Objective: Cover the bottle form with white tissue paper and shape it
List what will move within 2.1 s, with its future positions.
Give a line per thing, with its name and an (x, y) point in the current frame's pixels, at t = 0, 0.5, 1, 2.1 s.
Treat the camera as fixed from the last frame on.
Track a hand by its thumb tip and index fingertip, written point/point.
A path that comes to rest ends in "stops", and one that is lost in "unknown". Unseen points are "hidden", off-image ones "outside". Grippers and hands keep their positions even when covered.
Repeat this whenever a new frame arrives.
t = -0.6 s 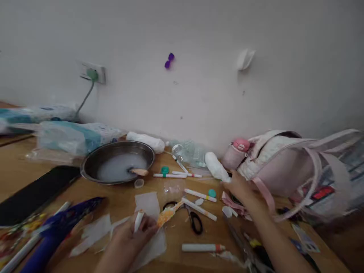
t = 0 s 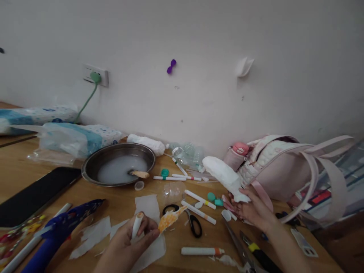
bottle form wrapped in white tissue: (224, 177) (193, 236) (190, 235) (222, 225)
white marker with orange tip: (137, 225) (150, 217) (162, 208) (139, 211)
orange-colored tissue piece: (169, 219) (178, 226) (180, 215) (156, 222)
left hand: (157, 226)/(139, 237) (161, 226)/(155, 230) (180, 206)/(172, 202) (142, 224)/(135, 228)
right hand: (229, 189)/(232, 193) (218, 240)/(215, 243) (213, 239)/(211, 243) (250, 242)/(241, 247)

